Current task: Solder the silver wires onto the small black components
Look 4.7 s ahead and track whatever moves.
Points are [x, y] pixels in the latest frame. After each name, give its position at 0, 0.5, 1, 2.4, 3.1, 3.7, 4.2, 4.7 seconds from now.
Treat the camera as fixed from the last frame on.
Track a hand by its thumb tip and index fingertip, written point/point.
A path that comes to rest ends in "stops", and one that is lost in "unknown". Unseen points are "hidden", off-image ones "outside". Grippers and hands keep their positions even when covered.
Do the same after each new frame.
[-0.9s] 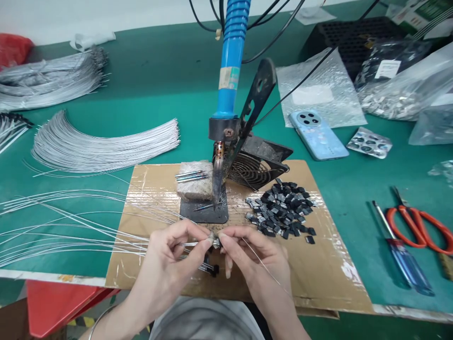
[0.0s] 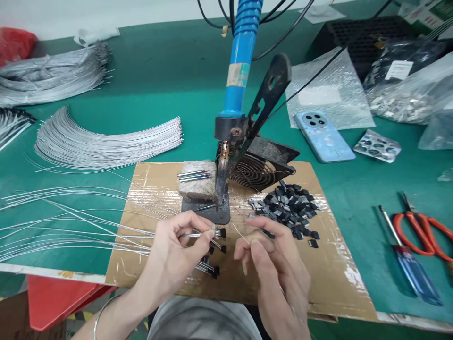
thin solder wire: [259, 257] [257, 267] [260, 255] [261, 251] [261, 253] stops
pair of silver wires: [120, 233] [119, 224] [118, 217] [115, 216] stops
small black component: [220, 232] [220, 222] [218, 213] stops
left hand: [214, 232]/[211, 241] [215, 222]/[211, 229] [212, 211]/[211, 217] stops
right hand: [256, 235]/[246, 229] [233, 237]/[240, 253] [233, 222]/[239, 237] [233, 220]/[240, 236] [234, 219]/[240, 237] [231, 222]/[238, 238] stops

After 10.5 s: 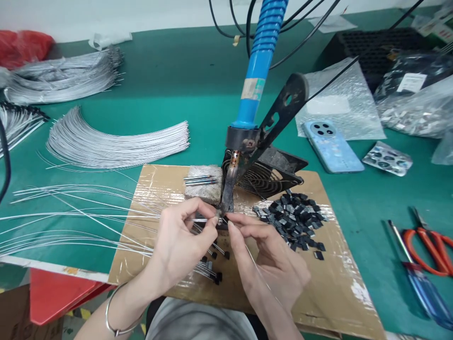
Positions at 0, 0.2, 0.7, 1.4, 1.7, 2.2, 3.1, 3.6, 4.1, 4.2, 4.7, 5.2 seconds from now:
thin solder wire: [257, 266] [257, 266] [257, 266] [256, 265] [256, 265] [270, 257] [326, 259] [325, 260] [266, 288] [269, 291] [280, 284] [278, 291]
small black component: [224, 219] [223, 219] [224, 219] [223, 219] [223, 219] [221, 224] [210, 242] [203, 253] [203, 253] [203, 253] hidden hidden
bunch of silver wires with black ends: [117, 242] [117, 242] [117, 242] [117, 242] [117, 242] [117, 242] [117, 242] [117, 242] [113, 253] [116, 238] [120, 218] [120, 218]
pair of silver wires: hidden hidden hidden hidden hidden hidden hidden hidden [101, 166] [102, 166] [109, 166] [153, 227]
left hand: [216, 219]/[217, 227] [216, 219]/[217, 227] [217, 219]/[217, 224] [215, 220]/[216, 225] [216, 219]/[217, 225] [214, 223]/[212, 229] [161, 210]/[162, 211] [149, 162]/[155, 165] [148, 162]/[147, 163] [147, 163]/[146, 163] [126, 155]/[123, 157] [179, 241]/[180, 248]
right hand: [230, 233]/[235, 238] [230, 233]/[234, 237] [229, 232]/[235, 238] [229, 232]/[234, 237] [229, 233]/[235, 238] [248, 228]/[252, 233] [349, 246]/[300, 239] [337, 241]/[295, 241] [197, 290]/[196, 276] [204, 264]/[200, 258] [261, 262]/[253, 255] unknown

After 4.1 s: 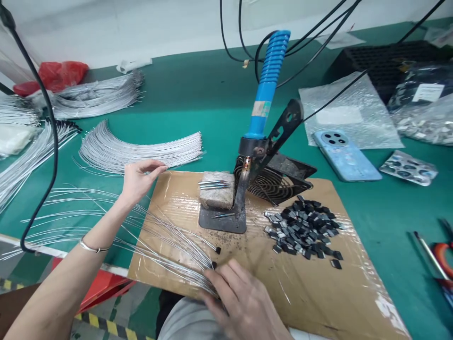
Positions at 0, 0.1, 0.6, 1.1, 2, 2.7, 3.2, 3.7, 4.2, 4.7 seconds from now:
thin solder wire: [282, 289] [284, 293] [296, 288] [294, 293] [289, 304] [286, 301] [327, 294] [288, 289] [274, 286] [287, 276]
bunch of silver wires with black ends: [137, 246] [140, 233] [144, 213] stops
pair of silver wires: [127, 169] [128, 169] [136, 168] [172, 224] [152, 223] [153, 220] [176, 217] [151, 226] stops
left hand: [166, 167]/[165, 168] [165, 167]/[165, 168] [151, 160]/[148, 162] [196, 238]/[197, 245] [210, 247]/[206, 259] [217, 255]/[201, 267] [143, 181]/[119, 202] [137, 206]/[140, 202] [230, 258]/[236, 269] [233, 249]/[232, 261]
right hand: [213, 286]/[211, 274] [219, 263]/[215, 257] [275, 265]/[267, 257] unknown

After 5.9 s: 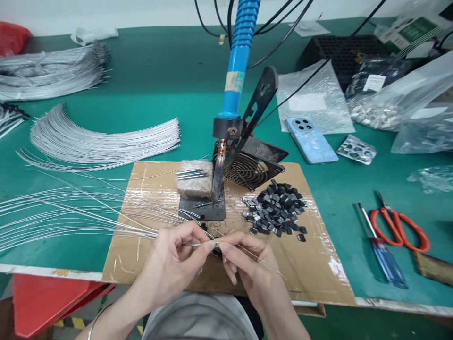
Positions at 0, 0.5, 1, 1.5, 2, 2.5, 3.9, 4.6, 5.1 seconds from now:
thin solder wire: [259, 261] [255, 261] [256, 262] [257, 264] [264, 257] [262, 257] [256, 262] [289, 255] [277, 259]
pair of silver wires: [119, 225] [119, 227] [119, 230] [119, 230] [118, 228] [117, 228] [118, 232] [117, 236] [116, 235]
left hand: [212, 241]/[206, 256] [211, 238]/[208, 252] [209, 234]/[207, 248] [209, 236]/[211, 249] [209, 241]/[211, 254] [208, 238]/[210, 250] [209, 238]/[210, 247] [205, 232]/[206, 235] [204, 232]/[206, 235]
right hand: [221, 245]/[216, 249] [222, 240]/[215, 242] [221, 239]/[214, 237] [220, 242]/[217, 241] [222, 243]/[219, 250] [223, 239]/[219, 246] [223, 239]/[218, 243] [251, 216]/[250, 216] [247, 215]/[249, 216]

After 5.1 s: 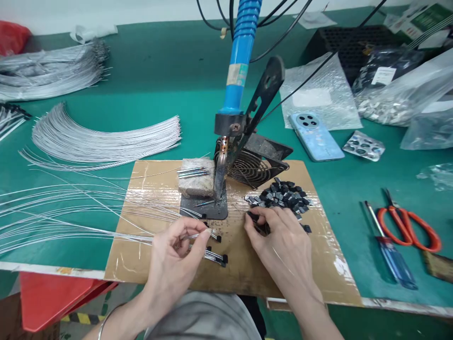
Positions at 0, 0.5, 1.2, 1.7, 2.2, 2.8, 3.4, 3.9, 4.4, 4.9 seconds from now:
thin solder wire: [280, 259] [288, 252] [270, 259] [266, 265] [263, 266] [261, 269] [260, 255] [258, 244] stops
pair of silver wires: [117, 234] [120, 232] [121, 231] [122, 228] [122, 228] [123, 225] [123, 212] [123, 205] stops
small black component: [251, 215] [251, 227] [227, 233] [219, 236] [219, 237] [220, 228] [217, 215] [218, 207] stops
left hand: [206, 231]/[208, 234] [206, 230]/[208, 234] [211, 230]/[211, 236] [219, 234]/[214, 244] [214, 235]/[213, 246] [214, 226]/[211, 235] [211, 216]/[210, 222] [212, 206]/[211, 211] stops
right hand: [250, 214]/[251, 215] [254, 221]/[248, 224] [228, 227]/[226, 229] [222, 232]/[221, 234] [223, 231]/[217, 236] [241, 239]/[243, 256] [233, 224]/[242, 244] [232, 214]/[239, 233] stops

